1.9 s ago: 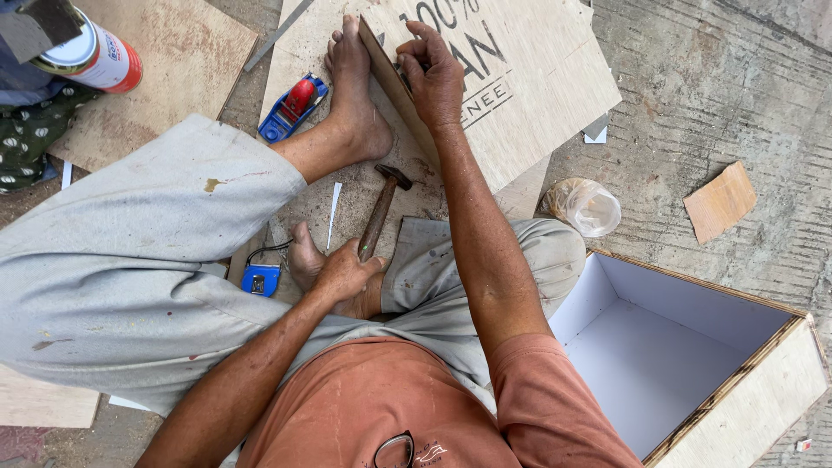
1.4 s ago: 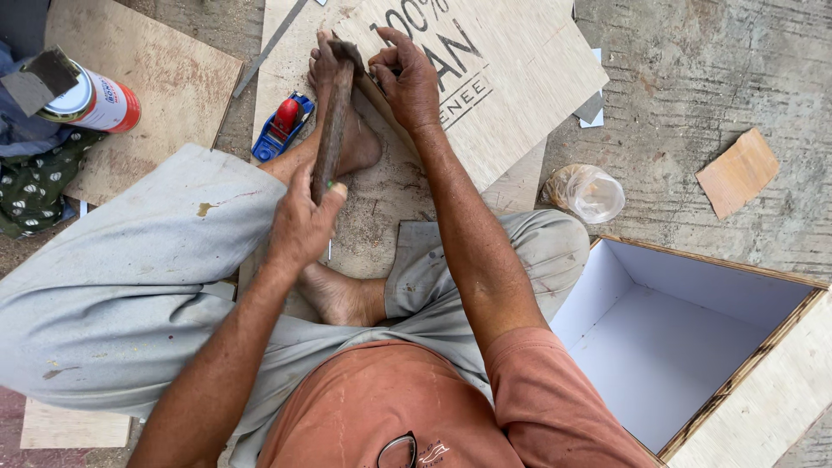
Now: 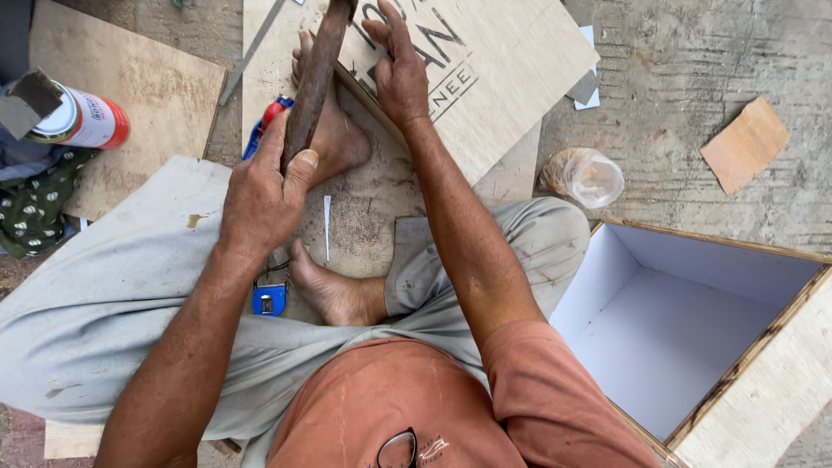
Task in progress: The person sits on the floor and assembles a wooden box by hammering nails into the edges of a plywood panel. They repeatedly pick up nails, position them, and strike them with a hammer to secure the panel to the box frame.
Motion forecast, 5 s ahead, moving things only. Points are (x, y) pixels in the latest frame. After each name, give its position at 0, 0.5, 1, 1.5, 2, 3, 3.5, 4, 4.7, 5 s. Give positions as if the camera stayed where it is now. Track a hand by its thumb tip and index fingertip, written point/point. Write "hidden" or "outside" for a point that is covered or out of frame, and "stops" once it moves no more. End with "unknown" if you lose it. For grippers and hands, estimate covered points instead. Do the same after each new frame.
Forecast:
wooden-handled hammer: (316, 78) (307, 66) (306, 81) (305, 106) (325, 116) (328, 113) (365, 243) stops
plywood box printed "100% RJAN VENEE": (462, 68) (461, 65) (462, 63) (463, 62) (460, 62) (457, 58) (450, 73) (455, 88) (444, 96) (439, 97)
left hand: (311, 153)/(284, 108) (304, 157)/(277, 111) (306, 180)/(282, 132) (314, 180)/(286, 133) (318, 175)/(297, 139) (319, 170)/(300, 138) (366, 275)/(362, 280) (369, 282)/(360, 274) stops
right hand: (387, 50)/outside (386, 55)/outside (383, 54)/outside (385, 57)/outside (385, 55)/outside (385, 46)/outside (462, 184)/(468, 158) (468, 216)/(489, 186) (517, 176)/(523, 157) (479, 185)/(486, 160)

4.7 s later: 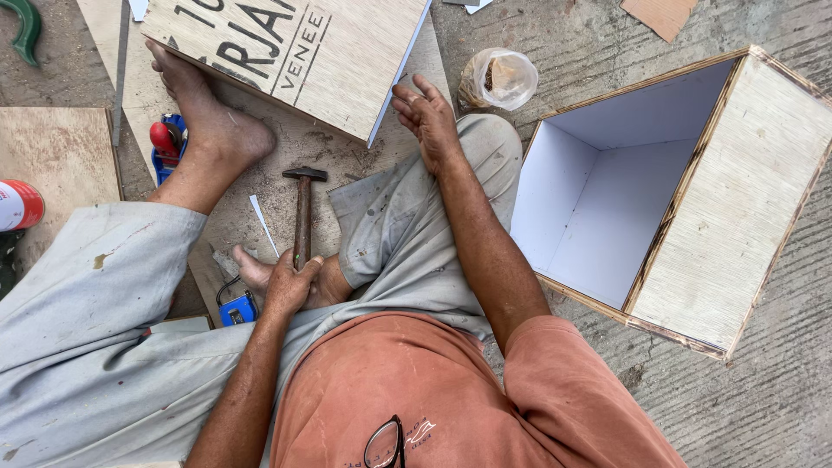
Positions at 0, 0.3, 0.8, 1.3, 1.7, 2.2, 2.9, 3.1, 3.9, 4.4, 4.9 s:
wooden-handled hammer: (303, 220) (303, 220) (304, 218) (307, 217) (307, 215) (308, 212) (310, 211) (304, 214) (283, 218) (262, 220) (263, 225)
plywood box printed "100% RJAN VENEE": (302, 36) (295, 38) (295, 47) (313, 49) (317, 52) (317, 45) (314, 43) (292, 35) (296, 13) (297, 13) (285, 18)
left hand: (319, 259)/(311, 253) (319, 259)/(311, 251) (321, 258)/(312, 248) (326, 255)/(313, 245) (326, 254)/(313, 246) (328, 251)/(312, 241) (326, 252)/(313, 242) (319, 252)/(300, 233) (278, 261)/(260, 241) (258, 260)/(239, 241) (251, 219)/(228, 195)
right hand: (410, 91)/(417, 72) (375, 114)/(381, 90) (367, 112)/(372, 90) (370, 110)/(368, 96) (372, 106)/(368, 114) (364, 101)/(371, 111) (365, 100)/(360, 105) (361, 101)/(361, 92) (342, 124)/(349, 117) (364, 125)/(379, 101) (462, 283)/(472, 257)

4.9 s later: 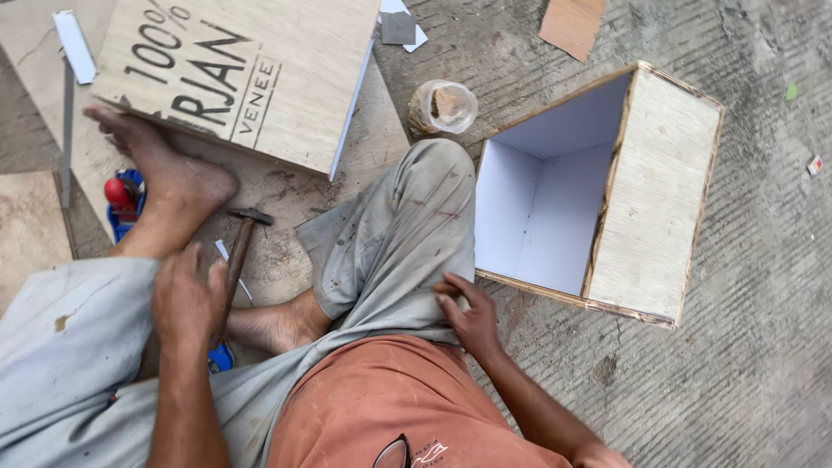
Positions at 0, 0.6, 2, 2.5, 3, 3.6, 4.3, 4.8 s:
plywood box printed "100% RJAN VENEE": (238, 68) (247, 32) (217, 112) (222, 102) (233, 128) (222, 148) (215, 146) (226, 196)
left hand: (221, 263)/(195, 241) (156, 71)/(87, 26) (315, 211)/(306, 197) (329, 174)/(330, 167) unknown
right hand: (439, 296)/(445, 270) (320, 166)/(357, 145) (301, 157)/(339, 108) (314, 109)/(337, 53) (341, 138)/(354, 95) (353, 129)/(364, 87) (352, 125)/(361, 91) (379, 211)/(399, 167)

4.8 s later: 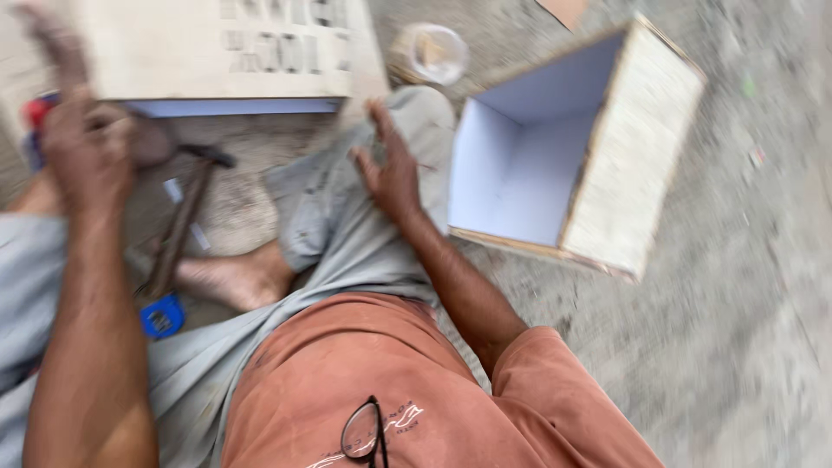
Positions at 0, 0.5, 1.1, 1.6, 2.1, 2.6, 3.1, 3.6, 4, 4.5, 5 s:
plywood box printed "100% RJAN VENEE": (214, 32) (235, 17) stops
white-lined plywood box printed "FULL CORE": (575, 156) (575, 156) (576, 156) (565, 189) (574, 196) (607, 156) (756, 88) outside outside outside outside
left hand: (111, 112)/(101, 85) (243, 170)/(236, 152) (258, 191)/(252, 174) (256, 203)/(253, 187) (269, 190)/(268, 179) (603, 147)/(583, 138) (734, 119)/(719, 85) outside outside outside outside
right hand: (357, 152)/(381, 103) (514, 273)/(544, 272) (582, 267)/(567, 249) (550, 261)/(554, 257) (558, 275)/(576, 264) (616, 275)/(616, 246) (795, 270)/(814, 191) (428, 30)/outside outside outside outside

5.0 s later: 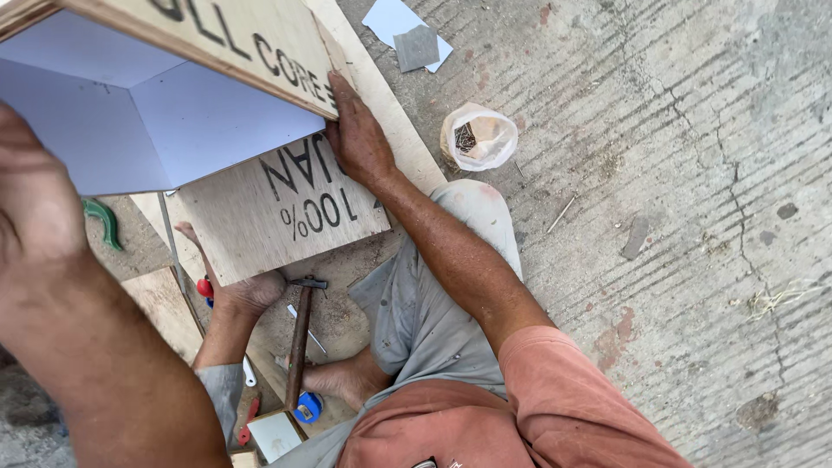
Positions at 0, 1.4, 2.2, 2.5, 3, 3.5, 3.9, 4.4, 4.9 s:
white-lined plywood box printed "FULL CORE": (156, 78) outside outside outside outside outside outside (229, 67) (212, 96)
left hand: (45, 123)/(57, 136) (179, 138)/(140, 129) (200, 120)/(178, 110) (206, 117)/(191, 107) (208, 119)/(191, 109) (194, 123)/(181, 114) (193, 178)/(175, 155) (177, 161)/(177, 161) (179, 175)/(193, 180)
right hand: (326, 116)/(331, 62) (345, 63)/(358, 68) (344, 43)/(345, 49) (351, 40)/(351, 44) (356, 40)/(360, 41) (344, 47)/(353, 53) (328, 64)/(337, 65) (363, 113)/(385, 57) (356, 134)/(374, 86)

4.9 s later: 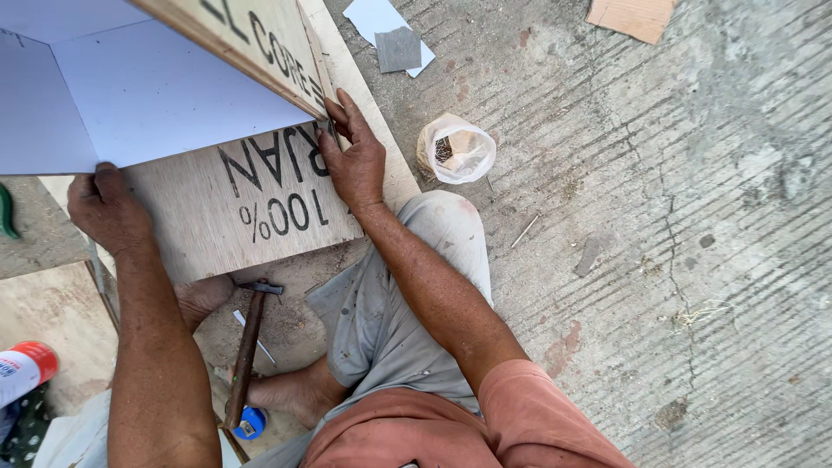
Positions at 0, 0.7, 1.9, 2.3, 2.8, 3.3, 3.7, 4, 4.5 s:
white-lined plywood box printed "FULL CORE": (150, 72) (178, 65) (161, 63) (156, 69) (160, 70) (165, 69) (165, 66) (123, 103) (107, 192)
left hand: (96, 159)/(115, 167) (86, 167)/(105, 161) (88, 162)/(100, 151) (87, 161)/(96, 152) (88, 162)/(101, 159) (86, 156)/(98, 150) (97, 151)/(110, 142) (145, 199)/(134, 195) (168, 306)/(160, 292)
right hand: (321, 135)/(346, 86) (286, 133)/(309, 76) (298, 136)/(331, 83) (300, 134)/(329, 84) (299, 140)/(321, 85) (297, 141)/(312, 86) (298, 136)/(313, 83) (316, 120)/(328, 67) (351, 177)/(357, 129)

